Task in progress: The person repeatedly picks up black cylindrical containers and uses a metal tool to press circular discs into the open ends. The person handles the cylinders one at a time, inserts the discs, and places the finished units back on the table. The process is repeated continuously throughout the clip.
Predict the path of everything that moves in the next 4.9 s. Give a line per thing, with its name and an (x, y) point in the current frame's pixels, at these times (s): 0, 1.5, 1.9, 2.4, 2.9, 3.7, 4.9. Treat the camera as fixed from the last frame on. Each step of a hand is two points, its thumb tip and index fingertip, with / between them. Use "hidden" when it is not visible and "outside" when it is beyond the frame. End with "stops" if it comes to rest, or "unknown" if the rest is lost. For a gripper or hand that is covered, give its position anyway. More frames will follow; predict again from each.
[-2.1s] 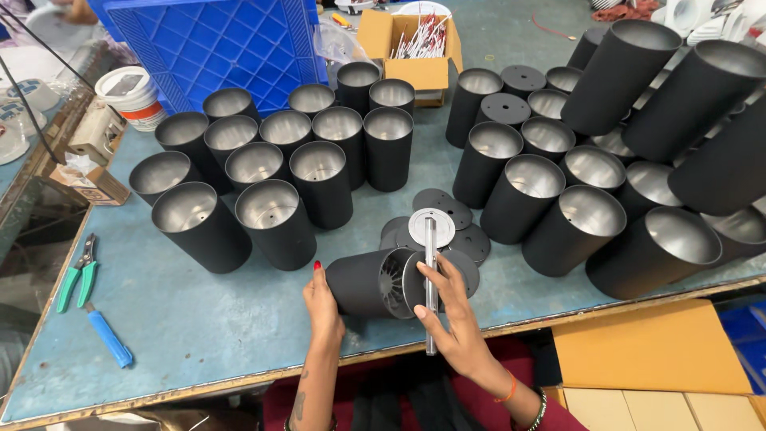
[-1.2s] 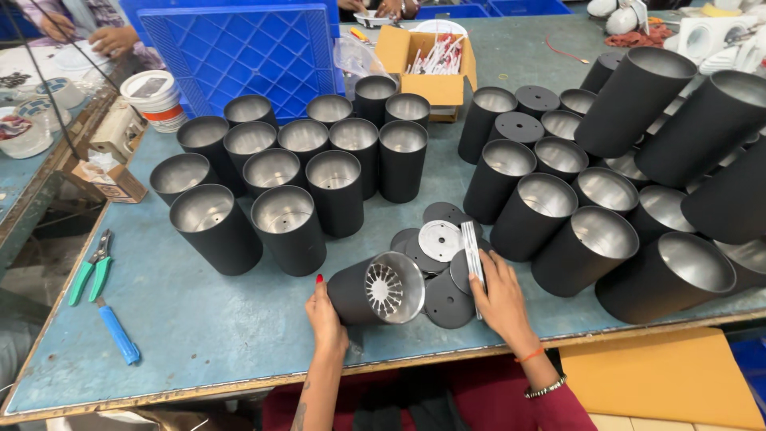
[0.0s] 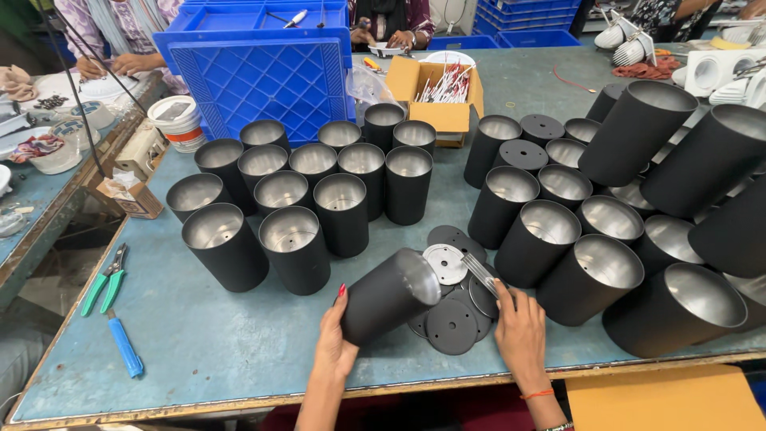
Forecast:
black metal cylinder: (389, 296) (386, 202) (374, 183) stops
black metal cylinder: (294, 250) (294, 250) (294, 250) (294, 250) (294, 250) (276, 231) (254, 223)
black metal cylinder: (284, 200) (284, 200) (284, 200) (284, 200) (284, 200) (282, 183) (265, 178)
left hand: (342, 291)/(357, 290) (400, 207)/(402, 190) (388, 181)/(387, 173) (390, 186)/(387, 157) (354, 267)/(360, 258) (325, 258)/(327, 245) (448, 222)/(440, 203)

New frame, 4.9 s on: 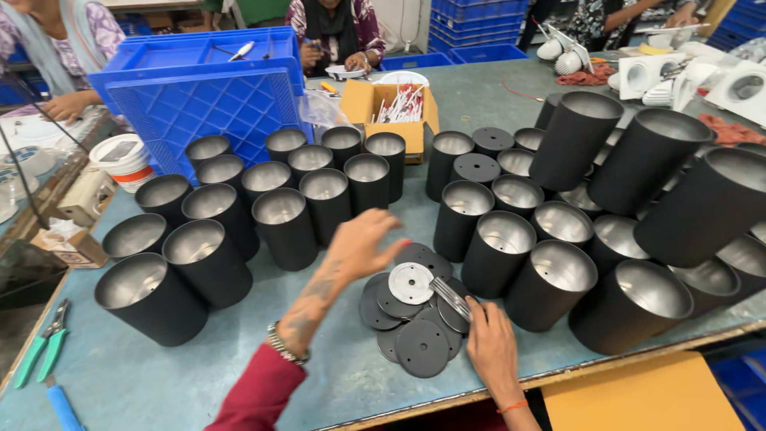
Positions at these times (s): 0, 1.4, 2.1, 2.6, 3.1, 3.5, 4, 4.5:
metal bar tool with pins: (458, 304) (473, 297) (410, 349) (382, 363) (372, 358) (359, 359) (355, 350) (364, 350)
black metal cylinder: (497, 255) (324, 345) (338, 345) (336, 345) (335, 345) (333, 344) (336, 335) (337, 337)
black disc with holes: hidden (356, 345) (372, 355) (371, 354) (370, 356) (369, 356) (363, 348) (366, 350)
left hand: (407, 244)/(398, 225) (272, 318)/(281, 324) (301, 294)/(299, 320) (299, 294)/(300, 320) (298, 294)/(300, 322) (300, 293)/(300, 321) stops
right hand: (473, 319)/(470, 298) (478, 315)/(488, 290) (409, 366)/(403, 338) (376, 378)/(379, 350) (367, 370)/(375, 336) (355, 369)/(361, 325) (364, 387)/(341, 379) (359, 367)/(360, 319)

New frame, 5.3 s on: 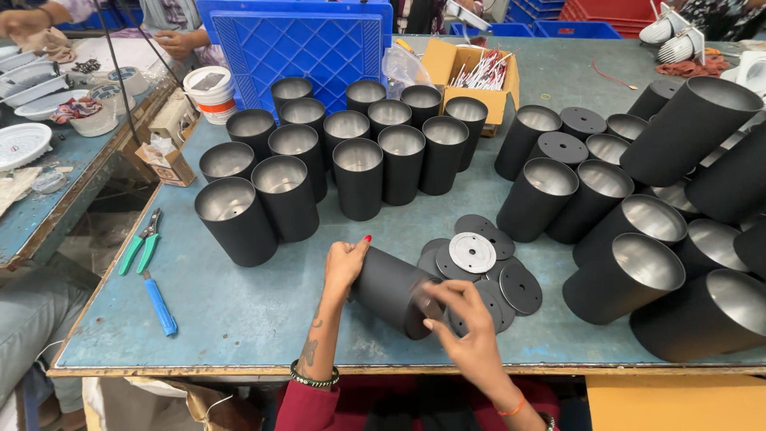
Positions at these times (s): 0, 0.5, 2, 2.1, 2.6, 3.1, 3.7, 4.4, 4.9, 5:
metal bar tool with pins: (431, 305) (434, 309) (481, 286) (481, 280) (499, 260) (527, 287) (529, 288) stops
black metal cylinder: (395, 292) (394, 289) (404, 298) (406, 299) (407, 307) (410, 311) (396, 318) (347, 244) (348, 221) (341, 208)
black disc with holes: (424, 309) (422, 304) (470, 275) (468, 271) (470, 268) (477, 268) stops
left hand: (368, 238)/(354, 264) (362, 238)/(356, 265) (368, 242)/(359, 270) (373, 243)/(363, 271) (378, 249)/(372, 268) (378, 253)/(364, 281) (366, 273)/(370, 288) (369, 251)/(367, 239) (368, 247)/(309, 215) (359, 237)/(306, 207)
right hand: (429, 326)/(430, 293) (432, 317)/(454, 271) (492, 289)/(483, 265) (492, 283)/(488, 261) (503, 265)/(491, 248) (537, 299)/(538, 279) (538, 300)/(539, 286) stops

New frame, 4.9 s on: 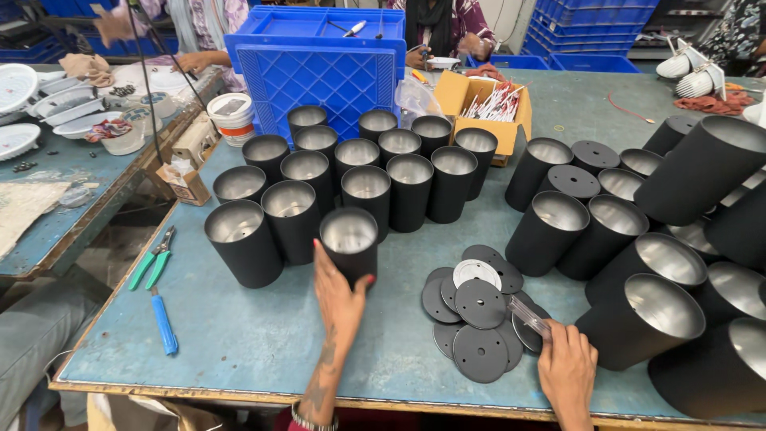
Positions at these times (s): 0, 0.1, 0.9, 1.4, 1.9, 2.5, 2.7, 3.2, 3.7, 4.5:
metal bar tool with pins: (539, 324) (538, 324) (537, 321) (539, 321) (551, 315) (552, 324) (546, 322) (532, 307) (570, 314) (436, 366)
black metal cylinder: (351, 248) (345, 235) stops
black metal cylinder: (546, 233) (546, 233) (546, 233) (546, 233) (546, 233) (543, 235) (532, 255) (409, 275) (379, 321) (375, 339)
left hand: (369, 274)/(312, 242) (361, 265)/(310, 234) (404, 229)/(388, 210) (402, 265)/(405, 259) (428, 291)/(431, 279) (559, 269)/(558, 247) (537, 278)/(545, 273) (385, 261)/(382, 256) (339, 279)/(348, 293) (354, 272)/(343, 288)
right hand: (547, 338)/(547, 322) (547, 336)/(547, 322) (547, 333)/(547, 319) (546, 333)/(547, 316) (555, 325)/(565, 310) (552, 329)/(558, 312) (545, 327)/(553, 312) (539, 323)/(546, 308) (567, 325)/(573, 310) (428, 380)/(435, 359)

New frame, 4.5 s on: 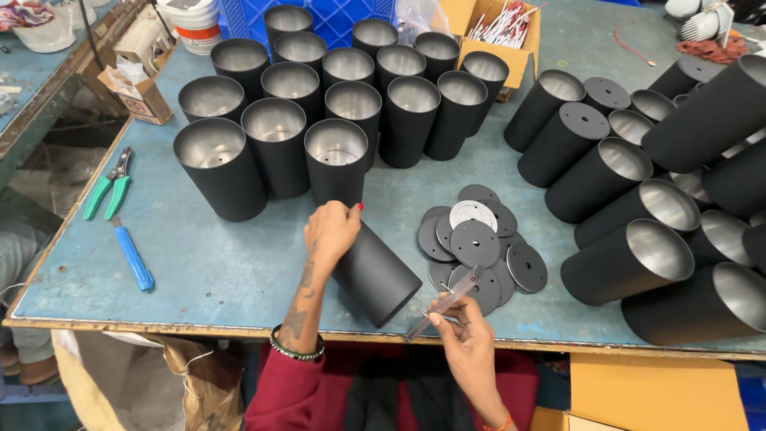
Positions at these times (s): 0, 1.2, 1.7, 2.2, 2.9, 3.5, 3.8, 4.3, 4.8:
metal bar tool with pins: (443, 304) (385, 271) (386, 256) (422, 248) (406, 251) (423, 252) (549, 254) (554, 274) (555, 274)
black metal cylinder: (373, 275) (360, 253) (353, 248) (376, 262) (365, 262) (374, 266) (387, 270) (385, 270) (381, 252)
left hand: (358, 207)/(345, 223) (333, 198)/(325, 217) (324, 196)/(326, 221) (320, 222)/(331, 246) (316, 221)/(329, 244) (315, 239)/(336, 258) (334, 246)/(349, 266) (371, 264)/(369, 267) (371, 244)/(368, 248)
right hand: (434, 317)/(441, 297) (382, 287)/(390, 247) (386, 272)/(396, 233) (420, 259)/(426, 229) (400, 263)/(412, 232) (423, 266)/(427, 236) (542, 263)/(549, 242) (552, 266)/(561, 254) (555, 267)/(561, 255)

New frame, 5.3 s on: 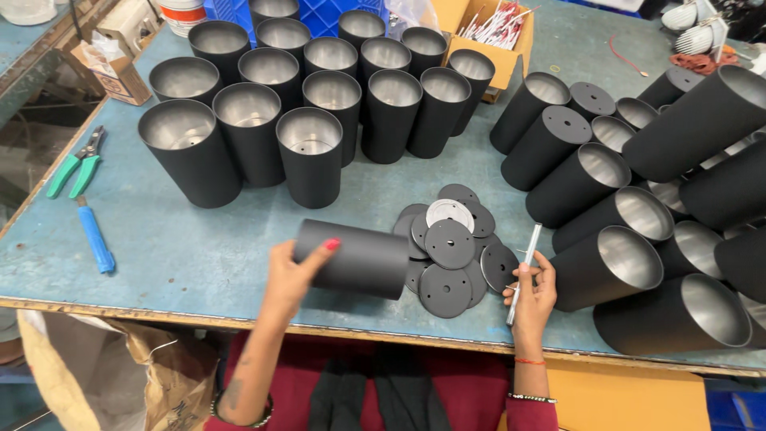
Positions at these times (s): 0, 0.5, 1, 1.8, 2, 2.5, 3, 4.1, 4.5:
metal bar tool with pins: (523, 274) (524, 274) (523, 275) (524, 276) (524, 276) (524, 277) (523, 277) (455, 259) (397, 289)
black metal cylinder: (352, 260) (345, 297) (336, 261) (363, 270) (358, 275) (355, 280) (349, 259) (335, 273) (337, 283)
left hand: (333, 244)/(333, 249) (313, 273)/(317, 292) (295, 250)/(307, 253) (342, 260)/(337, 266) (339, 276)/(340, 275) (333, 258)/(338, 268) (324, 249)/(331, 250) (285, 264)/(300, 265) (292, 267)/(304, 270)
right hand: (523, 265)/(531, 252) (523, 264)/(531, 251) (521, 265)/(530, 252) (524, 266)/(531, 253) (524, 266)/(532, 252) (523, 267)/(531, 254) (524, 267)/(531, 253) (447, 279)/(459, 253) (391, 288)/(402, 268)

